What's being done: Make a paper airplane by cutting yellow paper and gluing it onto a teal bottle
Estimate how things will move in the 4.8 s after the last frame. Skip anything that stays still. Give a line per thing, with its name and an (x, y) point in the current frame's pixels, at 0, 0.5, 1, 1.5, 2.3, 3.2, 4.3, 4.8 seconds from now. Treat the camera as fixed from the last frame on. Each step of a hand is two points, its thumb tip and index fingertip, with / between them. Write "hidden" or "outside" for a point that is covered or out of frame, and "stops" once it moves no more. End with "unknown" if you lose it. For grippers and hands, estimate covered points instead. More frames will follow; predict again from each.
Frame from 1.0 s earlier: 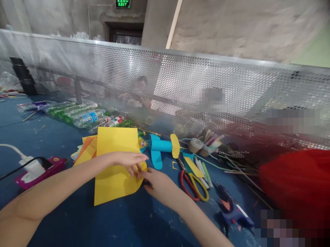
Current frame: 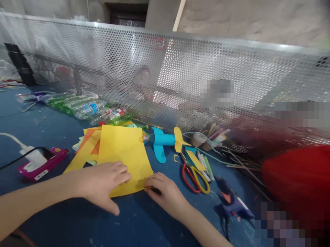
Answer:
large yellow paper sheet: (124, 158) (123, 158) (123, 156) (123, 156) (123, 162) (148, 149) (149, 178) (151, 174)
left hand: (119, 207)/(125, 186) (110, 188)/(106, 196) (106, 182)/(111, 175) (105, 177)/(112, 170) (96, 186)/(109, 174) (109, 145)/(122, 142) (117, 189)/(122, 188) (120, 180)/(118, 178)
right hand: (147, 187)/(145, 190) (147, 191)/(144, 189) (148, 175)/(153, 172) (147, 174)/(151, 170) (140, 194)/(136, 196) (192, 170)/(185, 164) (181, 210)/(171, 205) (180, 200)/(186, 208)

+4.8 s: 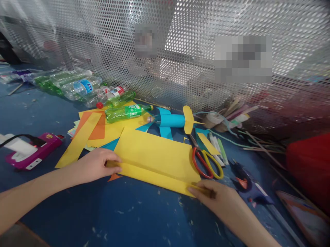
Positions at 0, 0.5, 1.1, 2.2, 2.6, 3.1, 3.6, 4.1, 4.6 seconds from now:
left hand: (122, 168)/(120, 166) (121, 165)/(123, 158) (120, 166)/(126, 158) (133, 194)/(145, 183) (135, 195)/(151, 182) (141, 199)/(155, 184) stops
right hand: (189, 187)/(195, 194) (187, 183)/(194, 188) (188, 183)/(194, 188) (188, 184)/(195, 190) (188, 184)/(194, 184) (181, 195)/(171, 183) (164, 200)/(157, 185) (187, 197)/(176, 197) (205, 198)/(201, 207)

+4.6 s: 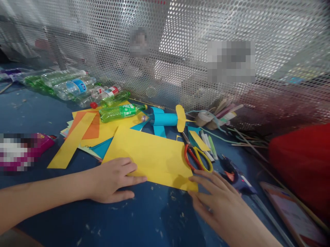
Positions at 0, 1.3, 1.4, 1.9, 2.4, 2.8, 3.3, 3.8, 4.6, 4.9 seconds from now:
large yellow paper sheet: (148, 158) (149, 156) (150, 156) (150, 157) (150, 159) (149, 159) (148, 161) stops
left hand: (133, 195)/(148, 179) (132, 190)/(141, 178) (131, 186)/(136, 175) (123, 172)/(126, 159) (118, 168)/(121, 163) (112, 171)/(112, 163) (112, 157)/(107, 156) (110, 158)/(109, 157) (139, 228)/(158, 192) (139, 228)/(158, 193)
right hand: (195, 190)/(191, 199) (172, 183)/(173, 174) (173, 183)/(175, 177) (175, 183)/(180, 180) (175, 182)/(177, 177) (178, 182)/(178, 178) (181, 184)/(190, 188) (178, 185)/(190, 193) (178, 185)/(185, 190) (178, 185)/(186, 190)

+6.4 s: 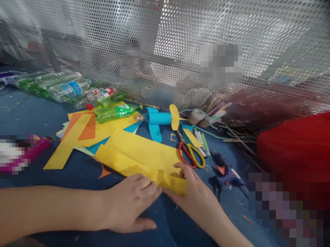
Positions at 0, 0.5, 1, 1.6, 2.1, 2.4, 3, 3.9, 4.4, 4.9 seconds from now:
large yellow paper sheet: (143, 160) (143, 160) (144, 162) (143, 159) (143, 159) (143, 159) (145, 160) (150, 152) (170, 135) (154, 143)
left hand: (157, 229)/(162, 191) (158, 228)/(162, 189) (158, 228)/(162, 190) (151, 229)/(141, 183) (130, 206)/(118, 173) (112, 183)/(100, 166) (119, 166)/(124, 147) (100, 78)/(131, 114) (134, 96)/(154, 117) (141, 135)/(145, 130)
right hand: (168, 186)/(174, 167) (177, 190)/(174, 166) (179, 181)/(179, 170) (163, 184)/(166, 189) (163, 184)/(166, 189) (163, 184)/(166, 188) (164, 181)/(164, 170) (188, 169)/(188, 171) (187, 136)/(187, 135) (175, 140)/(176, 145)

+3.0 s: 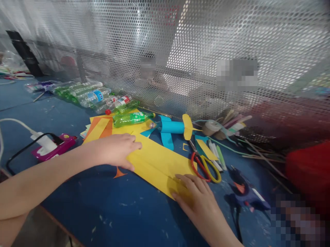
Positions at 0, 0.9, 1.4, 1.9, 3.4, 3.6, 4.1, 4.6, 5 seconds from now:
large yellow paper sheet: (157, 166) (164, 157) (183, 143) (167, 150) (159, 110) (151, 105) (153, 107) (153, 109) (158, 111)
scissors with red and yellow handles: (202, 163) (202, 163) (202, 163) (202, 163) (222, 154) (209, 156) (201, 167) (207, 167) (203, 165)
left hand: (133, 168)/(138, 151) (135, 93)/(152, 121) (152, 105)/(168, 126) (155, 141)/(158, 137) (145, 113)/(147, 111) (138, 109)/(140, 105) (140, 109)/(142, 105) (139, 110)/(142, 106) (144, 112)/(147, 109)
right hand: (176, 190)/(176, 178) (203, 178)/(203, 181) (202, 146)/(201, 146) (188, 150)/(188, 155) (224, 147)/(200, 154) (211, 147)/(191, 160) (194, 160)/(195, 177) (202, 160)/(195, 176) (198, 159)/(191, 169)

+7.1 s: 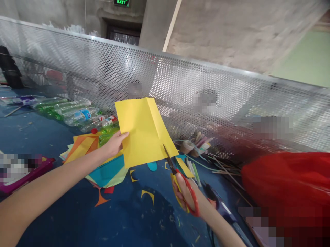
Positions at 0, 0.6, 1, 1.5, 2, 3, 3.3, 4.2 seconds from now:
large yellow paper sheet: (143, 132) (145, 134) (147, 134) stops
left hand: (132, 133)/(134, 129) (134, 134)/(136, 132) (136, 135)/(139, 133) (134, 137)/(138, 136) (136, 138)/(139, 135) (141, 151)/(144, 144) (140, 149)/(143, 145) (141, 151)/(145, 146)
right hand: (174, 172)/(176, 190) (174, 172)/(173, 192) (177, 173)/(171, 189) (178, 170)/(168, 190) (179, 170)/(167, 188) (177, 172)/(169, 188) (183, 169)/(170, 188) (177, 170)/(168, 184)

